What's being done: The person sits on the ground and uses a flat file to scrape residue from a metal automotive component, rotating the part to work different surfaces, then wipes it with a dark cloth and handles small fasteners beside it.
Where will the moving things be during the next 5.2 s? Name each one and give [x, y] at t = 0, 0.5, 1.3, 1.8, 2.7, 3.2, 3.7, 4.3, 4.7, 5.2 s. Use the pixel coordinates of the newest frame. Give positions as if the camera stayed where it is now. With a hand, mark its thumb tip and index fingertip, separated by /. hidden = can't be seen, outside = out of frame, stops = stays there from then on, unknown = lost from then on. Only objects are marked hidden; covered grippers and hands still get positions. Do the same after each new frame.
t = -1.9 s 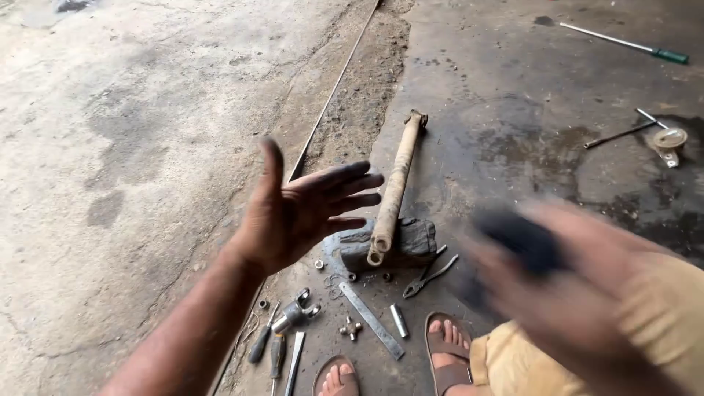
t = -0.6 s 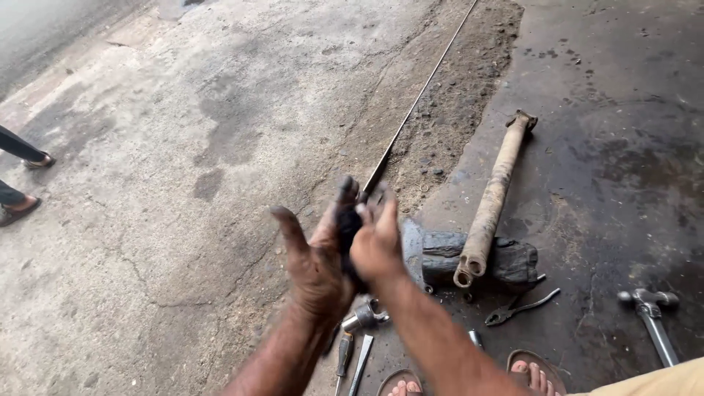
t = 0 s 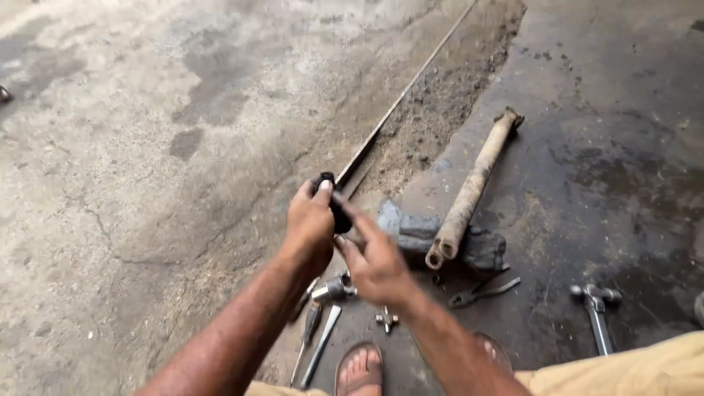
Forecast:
dark cloth rag: [336, 206] [369, 240] [368, 227] [281, 157] [306, 205] [274, 211] [250, 213] [353, 283] [407, 319] [407, 319]
flat metal file blade: [427, 332] [427, 332] [402, 302] [394, 293] [364, 239] [358, 242] [346, 250] [384, 274] [382, 274] [370, 254]
metal driveshaft slip yoke: [336, 289] [336, 289] [336, 289] [336, 289] [336, 289] [336, 289] [336, 289] [336, 289] [329, 262] [333, 239]
left hand: [333, 184]/[337, 174] [366, 208]/[362, 212] [377, 227]/[373, 221] [269, 116]/[275, 158] [302, 175]/[301, 197] [291, 208]/[279, 207] [264, 203]/[226, 212] [320, 266]/[313, 272] [322, 299]/[313, 266] [338, 277]/[319, 260]
right hand: [345, 231]/[343, 195] [360, 248]/[377, 256] [374, 225]/[401, 198] [389, 296]/[403, 283] [358, 252]/[361, 241] [360, 260]/[355, 228] [345, 266]/[350, 240] [374, 297]/[383, 285] [387, 279]/[395, 282] [377, 267]/[376, 263]

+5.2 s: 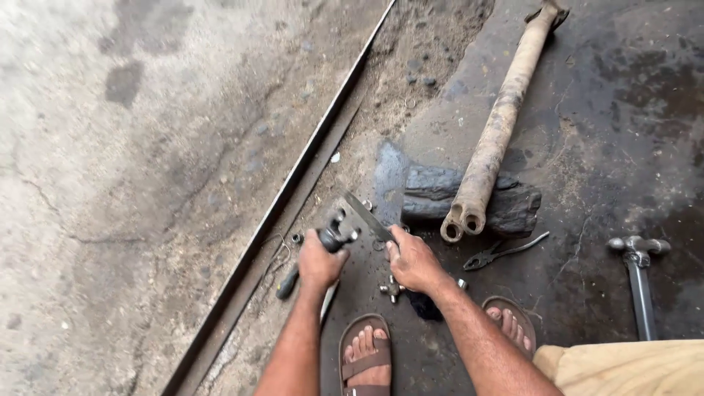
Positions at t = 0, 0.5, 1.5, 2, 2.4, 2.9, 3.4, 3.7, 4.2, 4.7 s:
flat metal file blade: [378, 229] [310, 216] [356, 206] [386, 211] [383, 205] [405, 205] [412, 216] [421, 206] [437, 191] [412, 198]
metal driveshaft slip yoke: [331, 238] [206, 279] [269, 193] [286, 168] [300, 157] [331, 173] [336, 203] [334, 206] [316, 193] [312, 185]
left hand: [343, 254]/[318, 236] [273, 252]/[254, 205] [302, 214]/[282, 177] [313, 200]/[304, 168] [329, 180]/[321, 157] [331, 197]/[319, 158] [332, 230]/[329, 185] [326, 240]/[321, 217] [332, 239]/[321, 196] [329, 234]/[316, 186]
right hand: [389, 246]/[387, 238] [344, 233]/[322, 218] [436, 237]/[385, 193] [433, 234]/[390, 198] [430, 244]/[401, 184] [443, 219]/[406, 184] [444, 220]/[413, 204] [428, 245]/[393, 196] [435, 251]/[407, 179] [420, 228]/[386, 189]

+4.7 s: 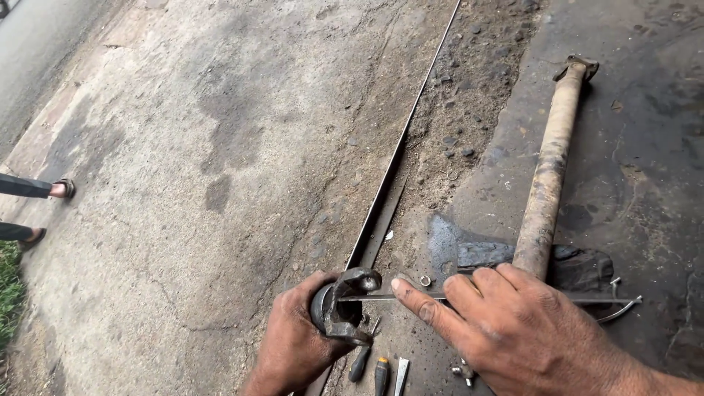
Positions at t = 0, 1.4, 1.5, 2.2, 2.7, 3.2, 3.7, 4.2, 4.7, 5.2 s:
flat metal file blade: [438, 297] [459, 308] [460, 298] [443, 301] [449, 309] [439, 321] [441, 330] [447, 315] [453, 323] [453, 323]
metal driveshaft slip yoke: [336, 308] [352, 314] [348, 304] [362, 303] [365, 306] [374, 340] [387, 357] [373, 330] [393, 338] [389, 342]
left hand: [367, 334]/[355, 287] [383, 326]/[367, 288] [384, 326]/[367, 288] [379, 314]/[367, 283] [373, 318]/[368, 301] [379, 357]/[379, 329] [382, 377]/[389, 349] [386, 355]/[376, 319] [377, 369]/[368, 333] [369, 381]/[363, 341]
right hand: [448, 328]/[413, 289] [478, 338]/[433, 300] [480, 325]/[438, 289] [491, 336]/[445, 274] [485, 331]/[447, 289] [497, 330]/[457, 302] [499, 319]/[454, 304] [469, 333]/[471, 312] [502, 319]/[469, 296] [500, 302]/[465, 298]

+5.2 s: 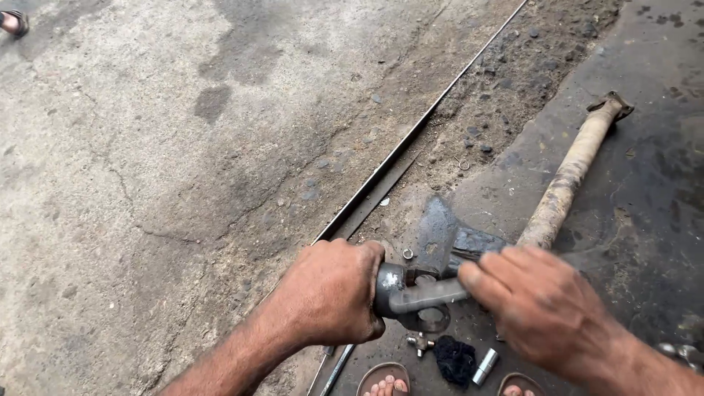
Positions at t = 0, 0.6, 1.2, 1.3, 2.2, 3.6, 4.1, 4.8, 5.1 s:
flat metal file blade: [449, 291] [456, 280] [460, 280] [460, 281] [466, 258] [499, 187] [462, 289] [469, 298] [468, 283]
metal driveshaft slip yoke: [394, 291] [390, 288] [394, 296] [397, 298] [406, 269] [416, 271] [428, 268] [427, 292] [426, 276]
left hand: [367, 322]/[367, 285] [358, 320]/[358, 285] [368, 296]/[367, 278] [373, 288]/[367, 280] [396, 294]/[400, 205] [390, 282]/[432, 237] [447, 331]/[396, 215] [407, 260]/[419, 234] [398, 256]/[409, 235]
right hand: [500, 283]/[468, 273] [494, 287]/[471, 267] [456, 295]/[473, 301] [463, 298]/[478, 305] [446, 266]/[440, 284] [474, 224]/[471, 218] [497, 312]/[494, 272] [512, 297]/[505, 282] [508, 308]/[505, 308]

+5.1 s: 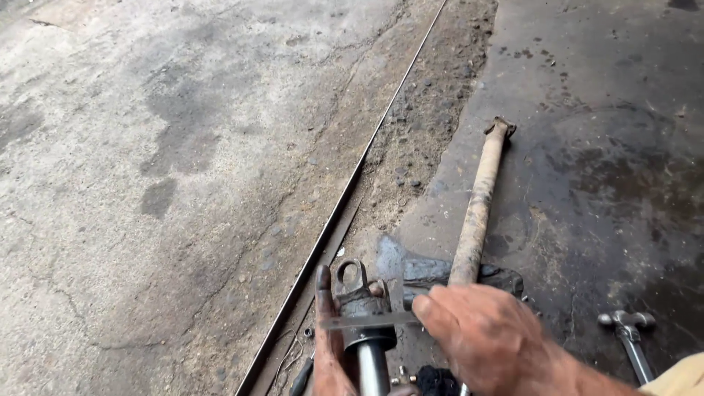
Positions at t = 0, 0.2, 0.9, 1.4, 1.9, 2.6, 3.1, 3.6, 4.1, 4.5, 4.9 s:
flat metal file blade: [396, 319] [396, 318] [389, 339] [393, 306] [388, 333] [382, 275] [391, 348] [396, 286] [393, 301] [422, 243] [431, 234]
metal driveshaft slip yoke: [367, 321] [366, 320] [369, 322] [352, 299] [359, 315] [354, 299] [354, 323] [365, 309] [373, 320] [367, 312] [399, 319]
left hand: [334, 309]/[349, 285] [346, 304]/[362, 302] [413, 386]/[328, 264] [399, 377]/[298, 258] outside/[308, 258] [402, 394]/[311, 263] [398, 393]/[336, 274] [420, 394]/[353, 273] outside/[356, 269] [408, 395]/[350, 270] outside/[377, 262]
right hand: [430, 333]/[433, 333] [429, 331]/[439, 340] [428, 304]/[425, 303] [425, 313]/[421, 302] [418, 312]/[422, 313] [419, 300]/[416, 301] [419, 331]/[416, 322] [433, 311]/[425, 310] [428, 292]/[427, 290] [422, 280]/[419, 280] [417, 255]/[405, 263]

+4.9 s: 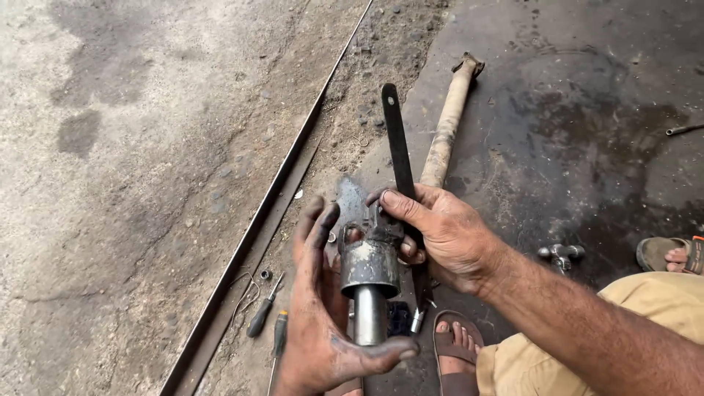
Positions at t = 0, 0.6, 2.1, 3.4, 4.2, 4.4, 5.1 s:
flat metal file blade: [404, 176] [369, 248] [381, 194] [370, 223] [357, 225] [359, 227] [355, 254]
metal driveshaft slip yoke: [370, 267] [344, 262] [325, 264] [321, 254] [329, 260] stops
left hand: [433, 357]/[346, 207] [389, 320]/[326, 222] [366, 298]/[314, 236] [341, 294]/[307, 232] [351, 300]/[324, 229] [353, 304]/[326, 230] [358, 307]/[314, 223]
right hand: [388, 199]/[374, 208] [409, 264]/[388, 232] [422, 210]/[401, 194] [383, 241]/[380, 221] [371, 249]/[376, 230] [368, 251]/[374, 246] [384, 270]/[376, 247]

